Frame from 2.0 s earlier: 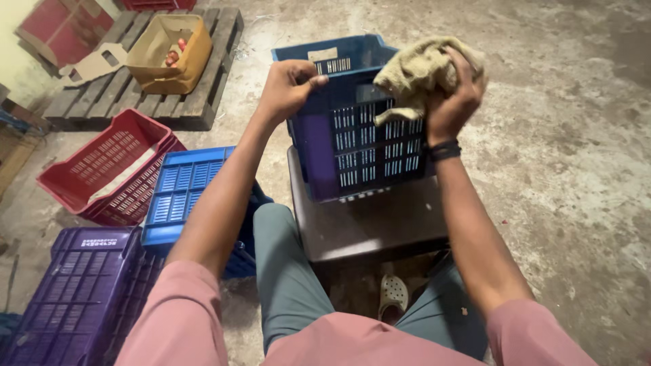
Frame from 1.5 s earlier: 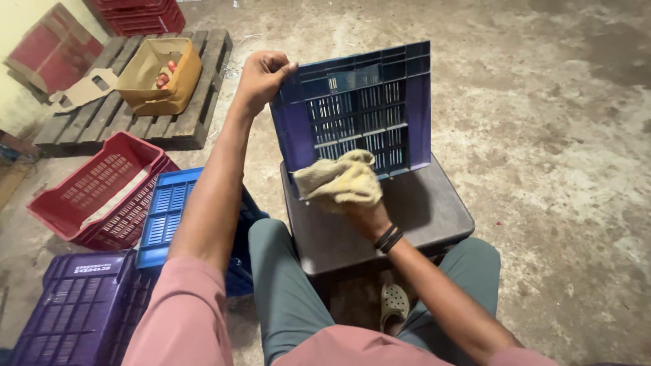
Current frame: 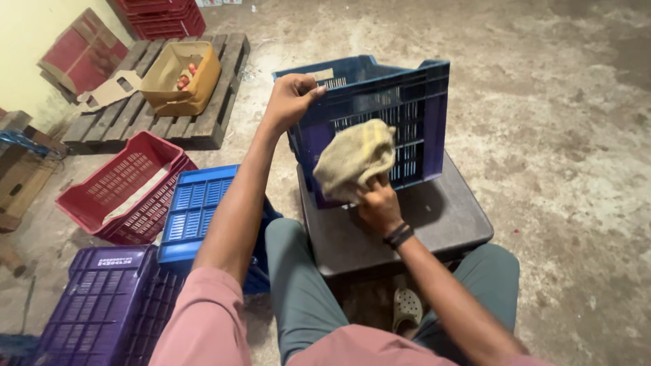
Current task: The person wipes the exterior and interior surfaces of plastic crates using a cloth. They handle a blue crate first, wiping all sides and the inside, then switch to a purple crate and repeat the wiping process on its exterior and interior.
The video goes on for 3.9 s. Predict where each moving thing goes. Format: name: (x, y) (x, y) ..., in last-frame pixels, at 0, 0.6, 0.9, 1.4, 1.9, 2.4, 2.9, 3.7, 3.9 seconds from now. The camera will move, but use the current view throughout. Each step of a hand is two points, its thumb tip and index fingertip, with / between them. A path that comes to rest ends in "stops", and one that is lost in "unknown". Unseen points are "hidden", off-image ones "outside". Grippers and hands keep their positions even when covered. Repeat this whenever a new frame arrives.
dark blue plastic crate: (368, 127) (362, 130) (360, 128) (358, 133) (366, 124) (362, 137) (240, 128) (19, 270) (43, 254)
pale yellow cloth: (356, 158) (427, 78) (435, 126) (418, 96) (365, 207) (385, 220) (295, 206) (414, 226) (418, 236)
left hand: (324, 91)/(308, 99) (329, 94)/(314, 101) (330, 93)/(314, 100) (329, 97)/(315, 102) (327, 93)/(309, 102) (307, 51)/(285, 85) (140, 56)/(141, 84) (65, 228)/(53, 233) (110, 233)/(96, 237)
right hand: (361, 195)/(350, 184) (447, 101)/(459, 68) (438, 154)/(448, 139) (409, 118)/(417, 91) (388, 228)/(389, 219) (394, 197)/(380, 194) (303, 183)/(302, 182) (424, 225)/(426, 218) (430, 239)/(431, 233)

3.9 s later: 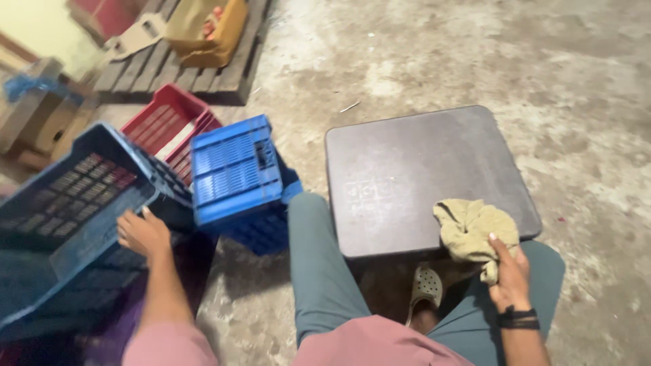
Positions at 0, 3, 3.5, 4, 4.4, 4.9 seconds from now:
dark blue plastic crate: (81, 232) (135, 245) stops
pale yellow cloth: (475, 232) (464, 257) (405, 211) (304, 221) (251, 233) (304, 259)
purple plastic crate: hidden outside (553, 130) (476, 179) (488, 186) (454, 157)
left hand: (144, 206)/(131, 210) (453, 250)/(453, 227) (389, 199)/(409, 184) (281, 225)/(294, 204) (218, 249)/(235, 211) (258, 245)/(281, 211)
right hand: (491, 238)/(491, 229) outside (415, 193)/(418, 176) (382, 221)/(385, 183) (465, 243)/(494, 236) (437, 83)/(459, 79)

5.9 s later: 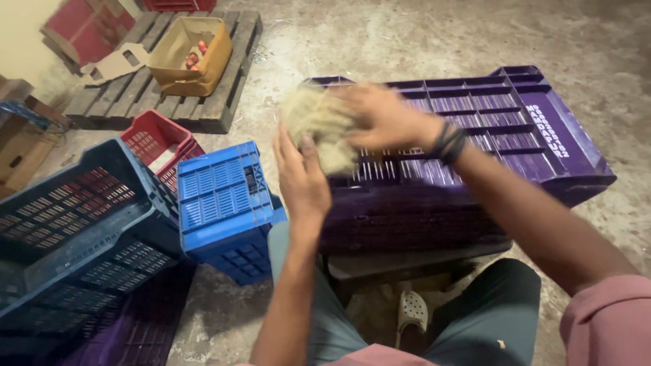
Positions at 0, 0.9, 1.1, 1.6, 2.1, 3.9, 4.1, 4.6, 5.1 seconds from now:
pale yellow cloth: (323, 127) (335, 145) (335, 100) (384, 121) (393, 115) (624, 223) (567, 225) (603, 134) (588, 120)
purple plastic crate: (448, 158) (450, 153) (455, 164) (458, 167) (463, 158) (450, 164) (454, 156) (445, 170) (448, 181)
left hand: (306, 127)/(277, 109) (307, 143)/(265, 110) (326, 140)/(283, 109) (365, 206)/(334, 140) (371, 195)/(343, 145) (294, 217)/(305, 202) (298, 195)/(313, 181) (292, 137)/(314, 138) (328, 148)/(304, 145)
right hand: (340, 141)/(321, 101) (346, 175)/(326, 150) (350, 108)/(340, 82) (403, 153)/(390, 124) (391, 132)/(386, 90) (646, 187)/outside (599, 181)/(590, 170) (592, 130)/(591, 131) (590, 131)/(599, 113)

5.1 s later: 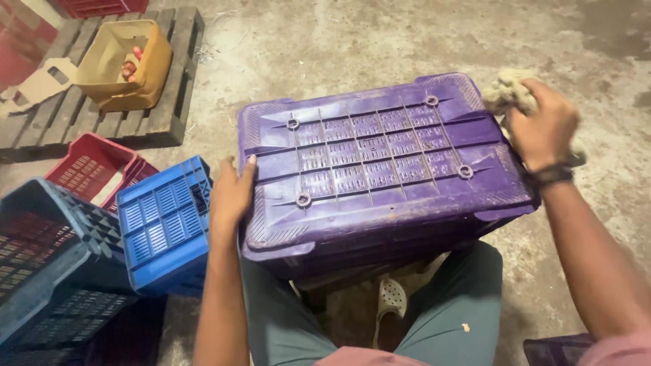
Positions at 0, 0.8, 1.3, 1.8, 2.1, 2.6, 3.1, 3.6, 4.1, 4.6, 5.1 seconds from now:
pale yellow cloth: (512, 97) (458, 86) (337, 100) (429, 117) (369, 146) (324, 182) (466, 158) (425, 138) (339, 172) (390, 156) (273, 179)
purple plastic crate: (384, 175) (376, 175) (373, 172) (369, 172) (367, 175) (368, 180) (365, 174) (368, 169) (371, 168) (365, 169) (359, 167)
left hand: (252, 159)/(230, 157) (295, 182)/(268, 161) (273, 184)/(258, 165) (273, 177)/(256, 162) (274, 176)/(255, 161) (296, 184)/(283, 150) (283, 176)/(272, 148) (283, 179)/(269, 147) (267, 176)/(268, 147) (237, 182)/(249, 146) (210, 177)/(237, 146)
right hand: (515, 107)/(520, 88) (431, 78)/(437, 57) (346, 111)/(335, 93) (423, 133)/(417, 108) (349, 157)/(335, 144) (309, 194)/(308, 155) (466, 166)/(474, 141) (421, 171)/(426, 133) (356, 203)/(339, 191) (374, 185)/(373, 158) (268, 222)/(249, 216)

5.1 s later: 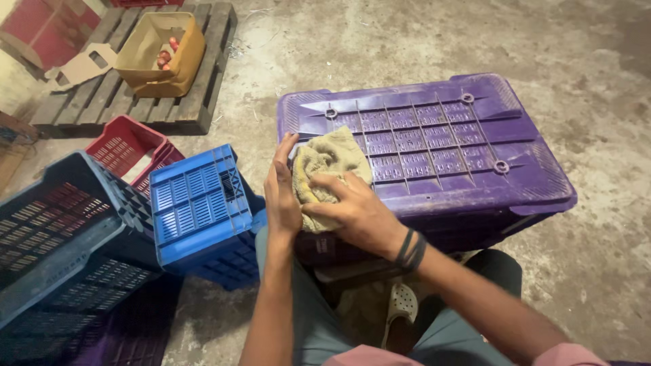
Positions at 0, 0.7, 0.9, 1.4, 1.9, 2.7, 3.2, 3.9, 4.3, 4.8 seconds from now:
pale yellow cloth: (331, 171) (304, 89) (290, 107) (269, 134) (425, 77) (358, 94) (413, 180) (320, 200) (288, 98) (302, 159)
purple plastic crate: (419, 165) (404, 160) (403, 164) (397, 165) (399, 168) (418, 160) (416, 162) (426, 162) (413, 154) (412, 151)
left hand: (275, 163)/(294, 136) (273, 166)/(283, 130) (261, 161)/(255, 136) (231, 174)/(245, 142) (258, 160)/(259, 142) (287, 153)/(288, 145) (277, 156)/(286, 143) (225, 192)/(267, 157) (239, 208)/(258, 173) (239, 208)/(255, 176)
right hand: (321, 213)/(304, 205) (306, 93)/(294, 82) (284, 139)/(265, 130) (281, 147)/(260, 144) (428, 75)/(424, 56) (330, 112)/(324, 104) (428, 224)/(418, 206) (306, 250)/(286, 241) (285, 113)/(272, 105) (314, 198)/(297, 192)

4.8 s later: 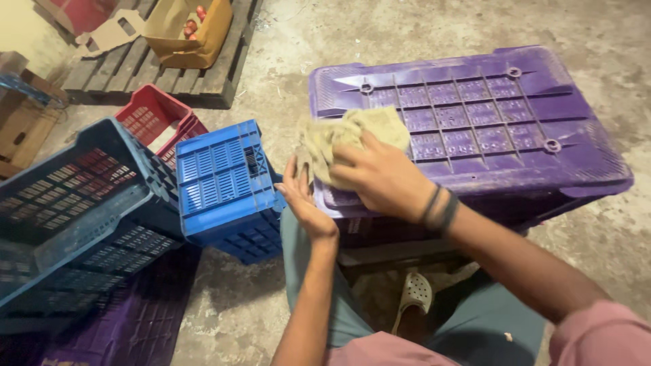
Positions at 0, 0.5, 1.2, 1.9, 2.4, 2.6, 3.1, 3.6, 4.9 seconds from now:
pale yellow cloth: (346, 142) (553, 144) (405, 177) (525, 172) (554, 84) (540, 90) (514, 103) (541, 63) (303, 77)
purple plastic crate: (460, 140) (460, 154) (483, 154) (470, 158) (459, 154) (459, 154) (463, 149) (461, 154) (465, 143)
left hand: (278, 188)/(293, 157) (358, 164)/(334, 144) (351, 165)/(357, 147) (356, 173)/(362, 150) (427, 149)/(411, 115) (434, 129)/(417, 96) (433, 124)/(416, 94) (447, 120)/(415, 91) (334, 91)/(308, 73)
right hand: (355, 183)/(338, 176) (557, 178)/(552, 150) (396, 221)/(391, 206) (510, 214)/(508, 186) (564, 84)/(573, 65) (512, 86)/(509, 73) (526, 134)/(517, 116) (489, 63)/(488, 45) (308, 84)/(296, 78)

